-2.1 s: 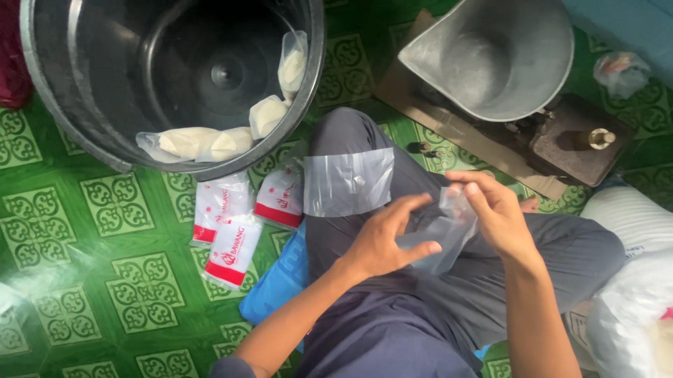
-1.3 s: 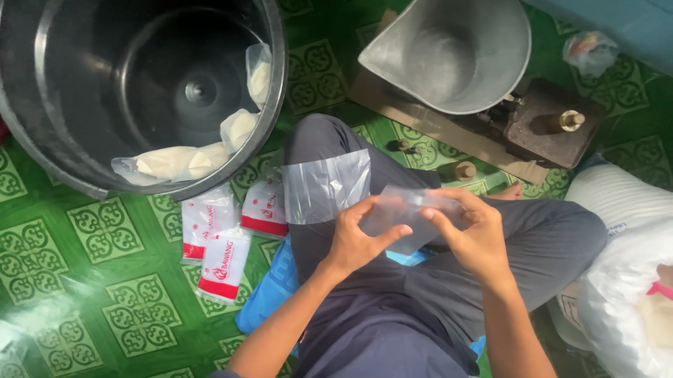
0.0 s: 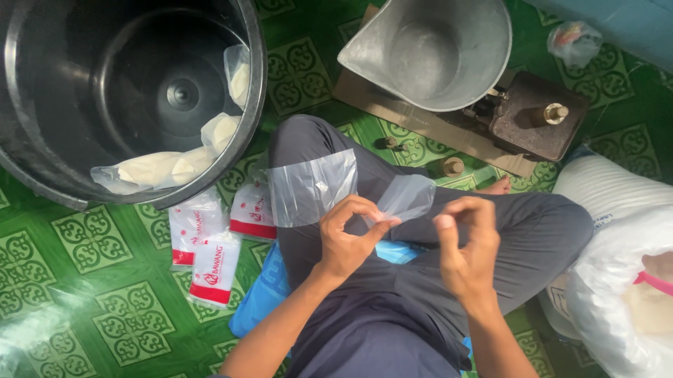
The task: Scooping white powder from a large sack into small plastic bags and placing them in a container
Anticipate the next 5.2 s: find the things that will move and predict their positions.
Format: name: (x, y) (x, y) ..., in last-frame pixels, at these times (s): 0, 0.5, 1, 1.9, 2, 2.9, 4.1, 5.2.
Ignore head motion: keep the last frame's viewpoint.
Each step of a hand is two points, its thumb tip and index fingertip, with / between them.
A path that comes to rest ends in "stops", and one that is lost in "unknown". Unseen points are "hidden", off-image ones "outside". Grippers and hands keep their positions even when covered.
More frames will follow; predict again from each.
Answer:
small clear plastic bag: (405, 200) (411, 202) (409, 206) (440, 198) (447, 200) (577, 251) (626, 279) outside
pink plastic spoon: (654, 281) (654, 281) (654, 281) (654, 281) (654, 281) (668, 271) (666, 277) outside
left hand: (399, 218)/(378, 221) (414, 238)/(391, 217) (388, 212)/(389, 206) (425, 223)/(434, 231) (429, 226)/(447, 223) (560, 252)/(589, 239) (616, 281)/(639, 270) outside
right hand: (446, 214)/(453, 209) (415, 213)/(419, 222) (429, 216)/(434, 220) (462, 226)/(459, 207) (471, 231)/(468, 212) (668, 277)/outside (663, 306)/(652, 293) outside

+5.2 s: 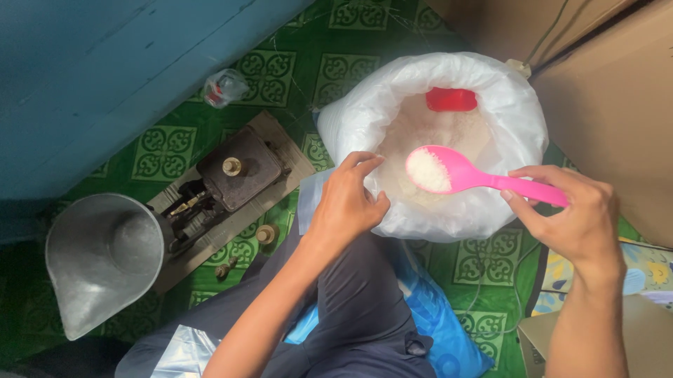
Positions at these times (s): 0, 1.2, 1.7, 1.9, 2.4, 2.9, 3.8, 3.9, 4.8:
small clear plastic bag: (313, 200) (306, 211) (302, 218) (304, 217) (311, 207) (313, 204) (310, 209) (310, 210) (307, 213)
pink plastic spoon: (475, 178) (393, 197) (412, 198) (451, 190) (452, 157) (406, 135) (461, 165) (468, 172) (428, 184)
left hand: (378, 195)/(383, 164) (366, 215)/(373, 174) (359, 222)/(367, 178) (360, 218)/(369, 176) (362, 217)/(366, 177) (357, 221)/(361, 179) (374, 212)/(373, 171) (376, 211)/(375, 171) (369, 219)/(376, 174)
right hand: (507, 189)/(515, 176) (414, 203)/(434, 197) (435, 205)/(449, 177) (482, 194)/(492, 174) (472, 179)/(470, 162) (416, 155)/(411, 138) (487, 178)/(500, 168) (497, 180)/(509, 168) (449, 186)/(458, 169)

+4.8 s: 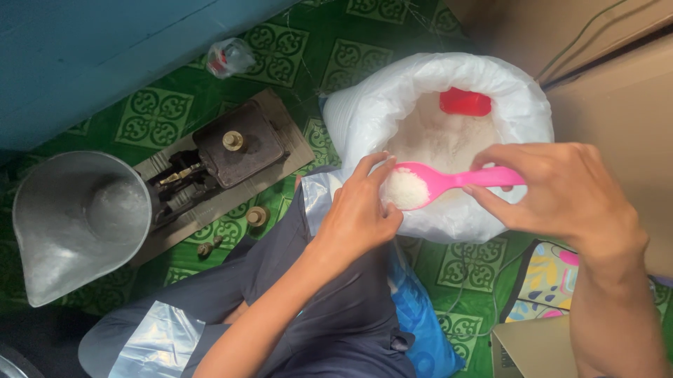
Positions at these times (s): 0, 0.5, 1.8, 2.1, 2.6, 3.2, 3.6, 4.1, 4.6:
pink plastic spoon: (450, 182) (408, 191) (425, 172) (425, 172) (425, 172) (425, 172) (425, 172) (443, 162) (419, 148)
left hand: (386, 210)/(396, 166) (382, 212)/(390, 164) (382, 215)/(385, 164) (384, 216)/(387, 165) (389, 215)/(392, 164) (386, 216)/(389, 164) (370, 220)/(381, 170) (363, 217)/(369, 169) (369, 218)/(374, 169)
right hand: (472, 186)/(482, 170) (425, 196)/(447, 206) (439, 177)/(435, 166) (411, 193)/(414, 178) (443, 172)/(436, 150) (436, 151)/(435, 158) (431, 171)/(443, 160) (466, 196)/(462, 185) (431, 170)/(430, 163)

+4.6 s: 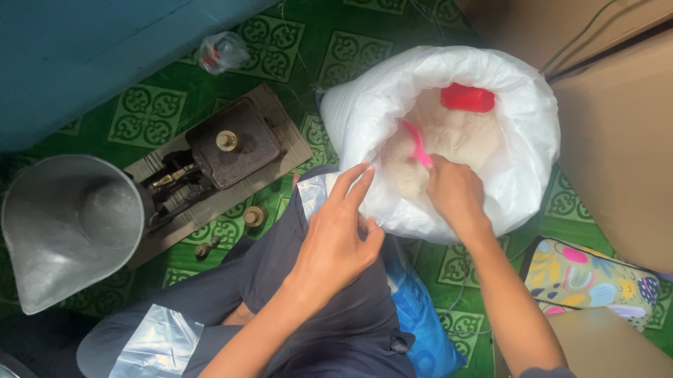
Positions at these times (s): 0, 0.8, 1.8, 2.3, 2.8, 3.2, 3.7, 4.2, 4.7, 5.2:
small clear plastic bag: (317, 194) (318, 197) (316, 200) (316, 200) (312, 201) (306, 202) (330, 195) (323, 213) (218, 290) (109, 339)
pink plastic spoon: (420, 150) (471, 170) (480, 186) (454, 184) (412, 191) (397, 198) (493, 171) (416, 171) (439, 178) (439, 178)
left hand: (367, 225)/(372, 174) (386, 213)/(384, 157) (390, 212)/(389, 153) (390, 218)/(391, 156) (385, 218)/(385, 156) (373, 221)/(375, 159) (353, 224)/(351, 167) (318, 251)/(313, 174) (224, 324)/(212, 248) (127, 370)/(92, 302)
right hand: (432, 169)/(431, 162) (495, 184)/(492, 179) (521, 194)/(530, 180) (488, 192)/(491, 172) (433, 200)/(445, 177) (416, 207)/(441, 205) (520, 180)/(528, 169) (421, 176)/(424, 172) (343, 205)/(351, 168) (133, 309)/(134, 286)

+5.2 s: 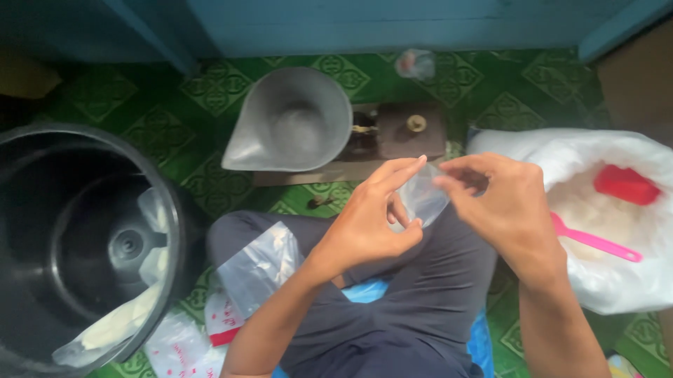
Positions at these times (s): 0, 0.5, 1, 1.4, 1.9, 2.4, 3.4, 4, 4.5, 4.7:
small clear plastic bag: (421, 195) (364, 157) (315, 113) (326, 114) (351, 124) (349, 125) (341, 122) (338, 122) (333, 118) (333, 116)
left hand: (416, 225)/(431, 162) (319, 182)/(341, 144) (278, 111)/(286, 74) (301, 121)/(306, 87) (330, 128)/(334, 98) (335, 130)/(338, 97) (330, 119)/(334, 115) (329, 110)/(325, 101) (338, 105)/(310, 93) (347, 142)/(352, 138)
right hand: (436, 185)/(440, 170) (362, 130)/(365, 133) (316, 94)/(321, 96) (339, 103)/(341, 103) (366, 115)/(369, 115) (351, 117)/(351, 118) (347, 119)/(347, 110) (349, 112)/(342, 106) (349, 131)/(342, 126) (362, 159)/(357, 169)

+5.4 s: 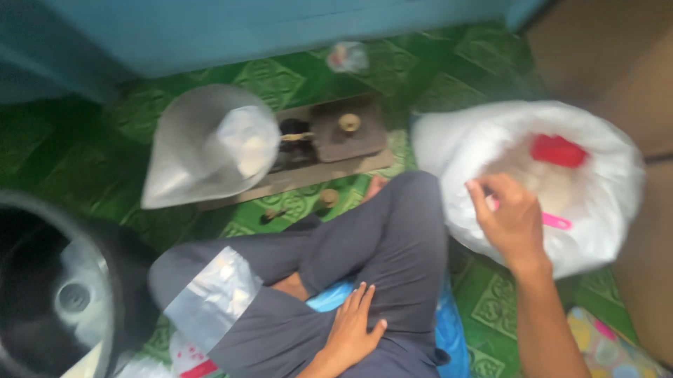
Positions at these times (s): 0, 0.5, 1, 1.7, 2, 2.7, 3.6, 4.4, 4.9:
pink plastic spoon: (547, 219) (504, 211) (510, 216) (499, 178) (527, 197) (521, 211) (540, 213) (513, 179) (431, 148)
left hand: (384, 321)/(370, 286) (402, 334)/(371, 285) (399, 332)/(363, 285) (395, 334)/(360, 286) (394, 334)/(359, 286) (396, 333)/(360, 285) (397, 332)/(361, 284) (406, 330)/(371, 281) (392, 334)/(374, 285)
right hand: (472, 187)/(474, 191) (535, 216)/(536, 224) (551, 224)/(537, 222) (523, 186)/(516, 185) (564, 209)/(554, 198) (568, 231)/(549, 228) (569, 229)/(563, 230) (545, 201)/(555, 190) (439, 164)/(446, 147)

